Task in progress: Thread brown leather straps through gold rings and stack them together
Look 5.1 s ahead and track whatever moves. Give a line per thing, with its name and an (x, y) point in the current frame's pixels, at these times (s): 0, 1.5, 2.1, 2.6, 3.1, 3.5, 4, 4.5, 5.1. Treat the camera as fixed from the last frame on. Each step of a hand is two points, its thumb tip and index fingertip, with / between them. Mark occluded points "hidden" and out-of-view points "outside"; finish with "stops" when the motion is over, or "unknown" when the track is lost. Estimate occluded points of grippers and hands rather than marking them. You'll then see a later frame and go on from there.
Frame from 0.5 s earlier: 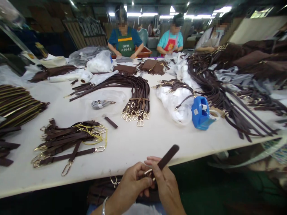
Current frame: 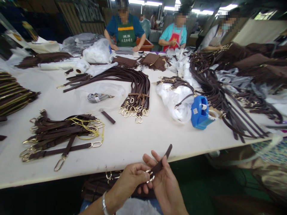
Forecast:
brown leather strap with gold buckle: (155, 170) (158, 170) (151, 170) (142, 171) (142, 175) (141, 176) (144, 179) (144, 183) (144, 182)
left hand: (152, 174)/(154, 175) (154, 175)/(154, 177) (148, 177)/(145, 173) (143, 180)/(139, 172) (144, 184)/(143, 175) (145, 186)/(143, 177) (144, 188)/(144, 178) (148, 192)/(148, 184) (140, 185)/(141, 181)
right hand: (165, 157)/(152, 152) (159, 166)/(151, 157) (158, 167)/(157, 151) (157, 170)/(145, 159) (153, 175)/(146, 164) (151, 181)/(145, 171) (153, 179)/(151, 179) (148, 181)/(150, 186) (145, 187)/(141, 181)

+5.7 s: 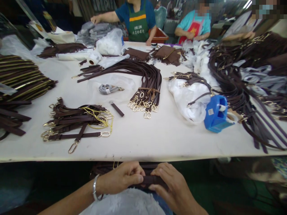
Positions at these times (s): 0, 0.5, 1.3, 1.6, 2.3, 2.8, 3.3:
brown leather strap with gold buckle: (150, 180) (142, 179) (137, 173) (136, 174) (138, 178) (137, 176) (130, 180)
left hand: (145, 178)/(142, 181) (133, 172)/(132, 175) (136, 179)/(139, 174) (135, 179)/(137, 172) (138, 184)/(140, 175) (136, 180)/(137, 177) (133, 187)/(134, 179)
right hand: (152, 186)/(152, 180) (153, 185)/(151, 179) (154, 183)/(143, 170) (154, 184)/(143, 174) (141, 174)/(146, 181) (136, 173)/(141, 176) (130, 177)/(137, 184)

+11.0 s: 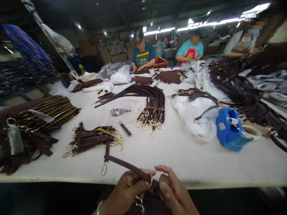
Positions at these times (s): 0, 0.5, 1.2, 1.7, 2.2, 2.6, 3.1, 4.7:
brown leather strap with gold buckle: (143, 176) (167, 171) (172, 175) (171, 177) (173, 182) (173, 184) (174, 187) (175, 186)
left hand: (150, 181)/(155, 174) (162, 184)/(161, 184) (167, 184)/(169, 188) (166, 185)/(170, 189) (167, 187)/(170, 192) (168, 188)/(169, 191) (170, 188)/(172, 191) (169, 190)/(174, 196)
right hand: (162, 182)/(155, 170) (161, 174)/(153, 170) (173, 175)/(158, 169) (174, 178)/(160, 168) (176, 177)/(164, 174) (175, 180)/(166, 174) (169, 186)/(164, 173) (179, 180)/(171, 177)

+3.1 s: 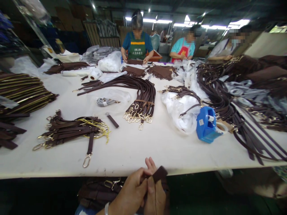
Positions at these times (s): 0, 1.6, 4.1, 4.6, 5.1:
brown leather strap with gold buckle: (157, 175) (158, 174) hidden outside outside
right hand: (152, 175)/(149, 163) (162, 169)/(155, 166) unknown

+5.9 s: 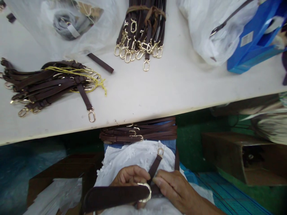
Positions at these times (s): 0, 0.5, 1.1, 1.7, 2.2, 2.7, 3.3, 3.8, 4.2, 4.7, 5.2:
brown leather strap with gold buckle: (135, 193) (154, 156) (160, 150) (162, 151) (161, 153) (153, 158) (132, 165) (130, 176) (127, 186) (132, 173) (142, 147)
left hand: (138, 184)/(146, 182) (150, 158)/(152, 152) (151, 154)/(154, 152) (154, 159)/(158, 157) (152, 159)/(158, 159) (150, 158)/(154, 160) (139, 168)/(140, 167) (135, 176)/(134, 175) (130, 179)/(133, 182) (140, 175)/(143, 173) unknown
right hand: (153, 180)/(162, 193) (155, 171)/(151, 156) (158, 151)/(154, 156) (159, 154)/(156, 160) (156, 158)/(155, 165) (154, 162)/(151, 165) (146, 155)/(146, 165) (147, 160)/(144, 167) (148, 165)/(145, 171) (153, 159)/(150, 164) (155, 146)/(144, 134)

